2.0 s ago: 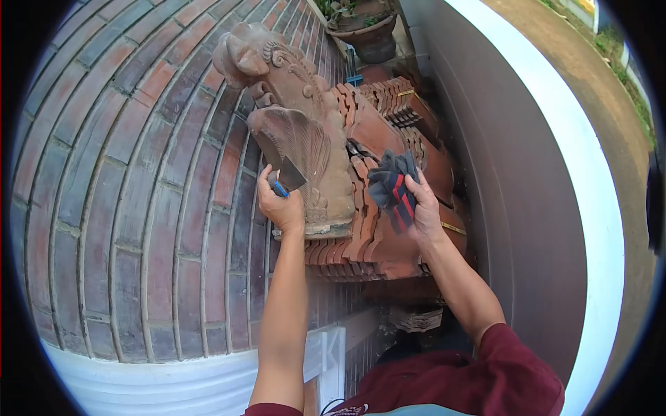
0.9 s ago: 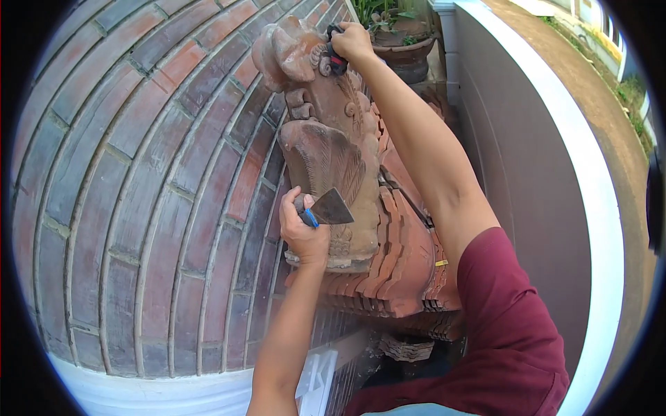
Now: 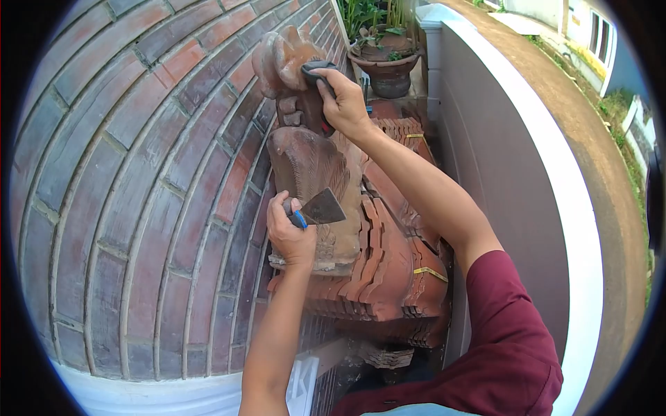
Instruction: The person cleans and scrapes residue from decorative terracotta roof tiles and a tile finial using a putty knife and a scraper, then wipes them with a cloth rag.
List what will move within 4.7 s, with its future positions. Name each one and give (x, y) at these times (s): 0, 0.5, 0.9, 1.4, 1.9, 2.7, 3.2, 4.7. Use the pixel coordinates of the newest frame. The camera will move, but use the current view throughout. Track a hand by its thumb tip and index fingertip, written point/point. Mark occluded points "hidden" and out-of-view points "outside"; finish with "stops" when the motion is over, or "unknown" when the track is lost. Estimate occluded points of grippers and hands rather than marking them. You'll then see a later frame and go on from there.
dark grey rag with red stripes: (317, 75) (312, 38) (301, 56) (251, 61) (258, 35) (267, 39) (273, 162) (246, 61)
left hand: (298, 200)/(286, 194) (291, 201)/(282, 194) (287, 203)/(279, 194) stops
right hand: (317, 79)/(312, 68) (279, 21)/(290, 24) (254, 40)/(265, 39) (271, 107)/(269, 100) (240, 21)/(245, 13) (257, 81)/(258, 75) (263, 151)/(266, 144) (260, 78)/(244, 66)

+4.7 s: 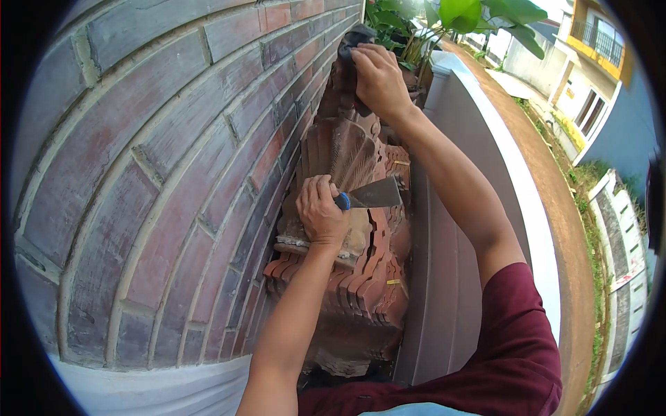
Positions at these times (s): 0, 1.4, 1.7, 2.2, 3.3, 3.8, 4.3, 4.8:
dark grey rag with red stripes: (354, 50) (376, 79) (376, 83) (369, 44) (337, 99) (343, 60) (342, 99) (368, 94)
right hand: (357, 69)/(351, 53) (376, 51)/(370, 53) (376, 65)/(371, 69) (357, 21)/(358, 21) (360, 122)/(349, 111) (348, 84)/(339, 74) (361, 116)/(353, 111) (361, 121)/(361, 101)

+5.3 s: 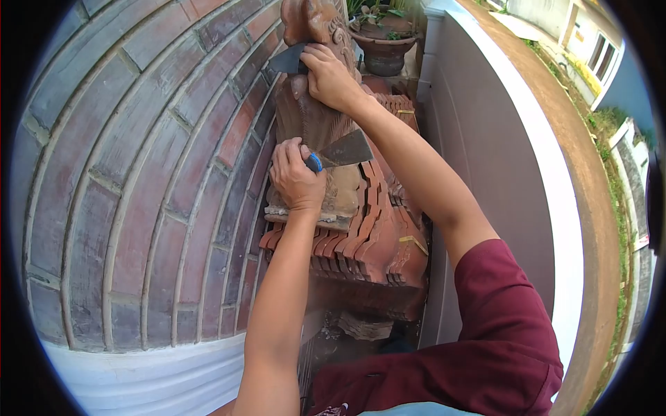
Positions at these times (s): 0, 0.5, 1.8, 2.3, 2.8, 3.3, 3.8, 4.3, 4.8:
blue-handled putty knife: (331, 156) (330, 155) (331, 155) (333, 155) (331, 156) (321, 156) (322, 154) (313, 153) (312, 151)
dark grey rag with red stripes: (290, 60) (369, 72) (328, 74) (340, 89) (334, 116) (331, 118) (332, 128) (368, 137) (347, 161)
right hand: (312, 69)/(302, 56) (374, 58)/(373, 50) (332, 107)/(321, 97) (328, 113)/(324, 102) (325, 128)/(332, 119) (315, 139)/(313, 125) (330, 151)/(317, 139) (361, 143)/(360, 130) (344, 167)/(342, 157)

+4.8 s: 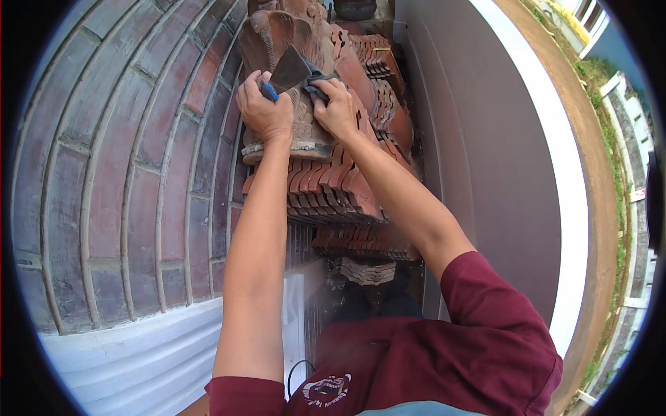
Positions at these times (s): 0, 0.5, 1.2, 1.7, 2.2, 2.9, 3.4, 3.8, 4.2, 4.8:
dark grey rag with red stripes: (318, 86) (343, 93) (327, 65) (295, 48) (253, 29) (255, 40) (235, 13) (236, 8) (240, 57) (339, 130)
left hand: (272, 89)/(259, 74) (267, 78)/(260, 72) (270, 84)/(261, 73) (269, 85)/(255, 75) (265, 80)/(252, 76) stops
right hand: (317, 94)/(313, 84) (340, 100)/(343, 87) (325, 66)/(331, 52) (300, 61)/(296, 49) (249, 29)/(246, 13) (243, 29)/(247, 13) outside (244, 42)/(251, 39) (266, 76)/(256, 74) (346, 110)/(339, 111)

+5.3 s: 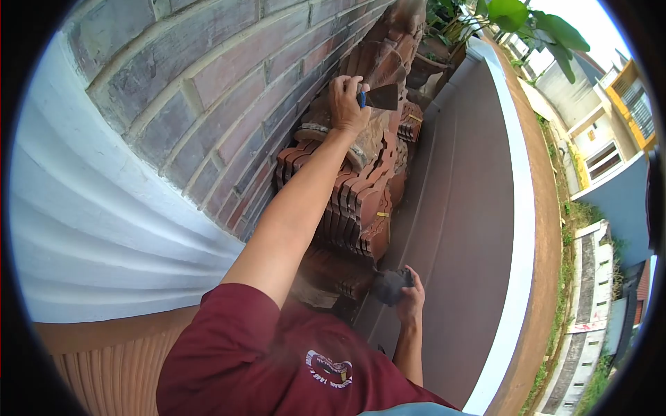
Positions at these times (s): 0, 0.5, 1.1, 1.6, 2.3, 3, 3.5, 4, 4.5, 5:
blue-handled putty knife: (375, 99) (430, 281) (415, 298) (430, 304) (431, 322) (428, 301) (436, 308) (479, 302) (518, 247) (472, 269)
dark grey rag with red stripes: (390, 286) (390, 287) (390, 288) (324, 207) (303, 141) (328, 125) (324, 131) (359, 173) (335, 164) (345, 176)
left hand: (363, 89)/(360, 79) (409, 285)/(412, 270) (394, 308)/(393, 275) (327, 211)/(304, 198) (305, 152)/(294, 142) (334, 141)/(327, 125) (327, 141)/(315, 126) (357, 177)/(353, 160) (328, 171)/(332, 159) (342, 186)/(342, 174)
right hand: (402, 289)/(405, 265) (422, 294)/(406, 277) (419, 289)/(408, 285) (421, 300)/(415, 297) (421, 320)/(422, 315) (418, 304)/(419, 296) (423, 314)/(434, 298) (467, 308)/(468, 294) (518, 266)/(523, 256) (485, 282)/(486, 269)

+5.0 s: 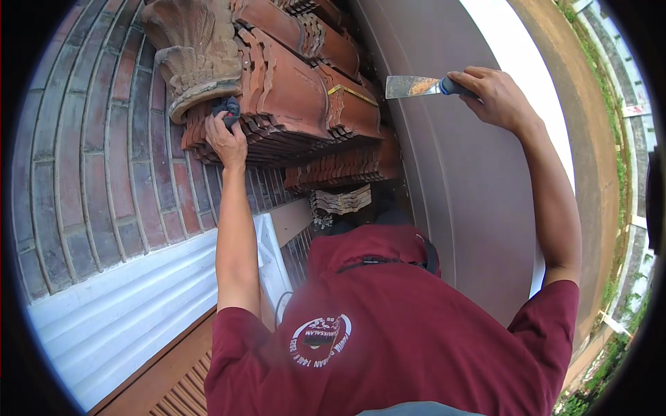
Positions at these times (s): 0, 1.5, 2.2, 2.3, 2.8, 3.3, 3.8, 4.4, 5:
blue-handled putty knife: (435, 86) (436, 63) (437, 61) (437, 60) (439, 52) stops
dark grey rag with red stripes: (228, 110) (148, 43) (149, 43) (152, 50) outside outside outside (148, 31) (161, 73)
left hand: (235, 119)/(224, 112) (148, 43)/(142, 43) (158, 48)/(153, 54) (157, 55)/(154, 61) outside unknown
right hand: (469, 94)/(457, 76) (463, 83)/(458, 62) (463, 81)/(459, 61) (465, 83)/(460, 64) (467, 78)/(464, 59) (468, 76)/(467, 58) (469, 76)/(467, 61) stops

